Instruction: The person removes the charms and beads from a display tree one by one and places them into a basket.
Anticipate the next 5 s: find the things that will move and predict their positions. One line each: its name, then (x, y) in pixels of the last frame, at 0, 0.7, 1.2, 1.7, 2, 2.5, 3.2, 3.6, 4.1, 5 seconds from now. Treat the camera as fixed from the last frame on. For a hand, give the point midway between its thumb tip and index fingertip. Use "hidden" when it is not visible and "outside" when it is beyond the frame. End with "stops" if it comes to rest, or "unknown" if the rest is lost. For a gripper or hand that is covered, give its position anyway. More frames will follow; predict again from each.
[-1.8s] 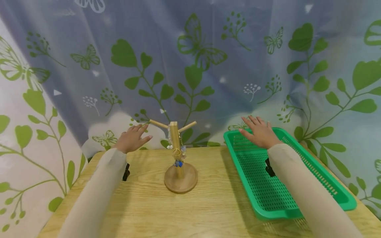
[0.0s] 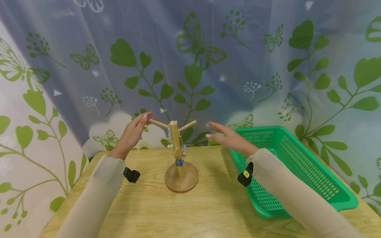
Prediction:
pale pink charm keychain: (183, 148) (183, 148) (183, 148) (183, 148) (183, 149) (185, 148) (193, 135) (196, 131) (202, 123) (224, 129)
left hand: (152, 115) (159, 117) (164, 122) stops
right hand: (206, 128) (193, 142) (189, 147) (184, 150) (183, 151) (186, 150) (194, 138) (197, 134) (202, 126) (221, 131)

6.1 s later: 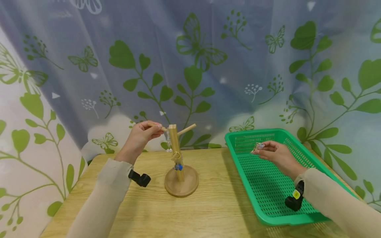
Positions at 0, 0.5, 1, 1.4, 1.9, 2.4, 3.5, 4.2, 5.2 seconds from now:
pale pink charm keychain: (258, 147) (263, 152) (259, 160) (251, 180) stops
right hand: (253, 148) (259, 152) (255, 159) (254, 163) (252, 153) (240, 150) (211, 148) (191, 152) (183, 162)

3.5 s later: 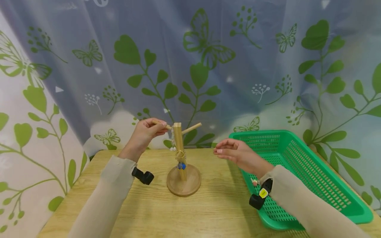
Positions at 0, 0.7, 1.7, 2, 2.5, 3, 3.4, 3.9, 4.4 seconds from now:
right hand: (216, 148) (195, 152) (186, 161) (184, 161) (183, 164) (182, 166) (182, 166) (182, 166) (184, 162)

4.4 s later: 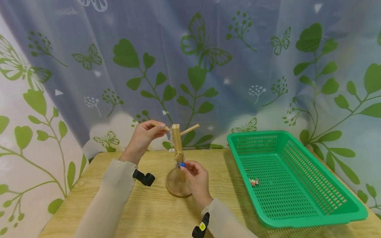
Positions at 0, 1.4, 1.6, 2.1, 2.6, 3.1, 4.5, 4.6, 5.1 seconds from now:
blue charm keychain: (181, 164) (182, 159) (184, 157) (192, 153) (204, 149) (221, 141) (259, 141) (260, 143) (256, 155)
left hand: (167, 126) (166, 125) (166, 125) (166, 125) (167, 125) (167, 127) (172, 132) (173, 132) (179, 135)
right hand: (182, 163) (184, 157) (185, 156) (193, 152) (204, 148) (220, 140) (256, 140) (257, 142) (254, 151)

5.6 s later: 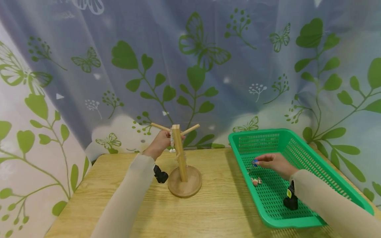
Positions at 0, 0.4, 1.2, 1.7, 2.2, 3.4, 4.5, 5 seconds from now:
wooden display tree: (182, 164) (182, 164) (179, 166) (178, 167) (177, 168) (179, 172) (195, 172) (200, 169)
blue charm keychain: (255, 163) (257, 166) (254, 177) stops
left hand: (183, 136) (184, 137) (175, 137) (170, 138) (167, 140) (163, 152) (178, 156) (183, 155)
right hand: (252, 159) (253, 162) (252, 162) (252, 153) (251, 150) (223, 153) (218, 149) (213, 143)

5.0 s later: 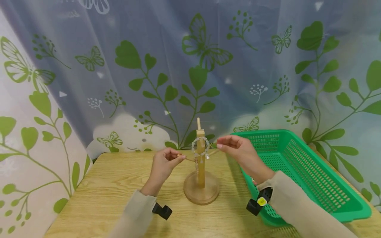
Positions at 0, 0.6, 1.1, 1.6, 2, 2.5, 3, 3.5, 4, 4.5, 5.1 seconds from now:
white bead bracelet: (201, 147) (201, 147) (203, 146) (204, 146) (205, 144) (205, 139) (208, 137) (213, 136) (227, 135) (243, 138) (255, 140)
right hand: (215, 142) (210, 142) (206, 143) (208, 142) (207, 138) (207, 134) (211, 132) (216, 132) (231, 131) (246, 132) (256, 135)

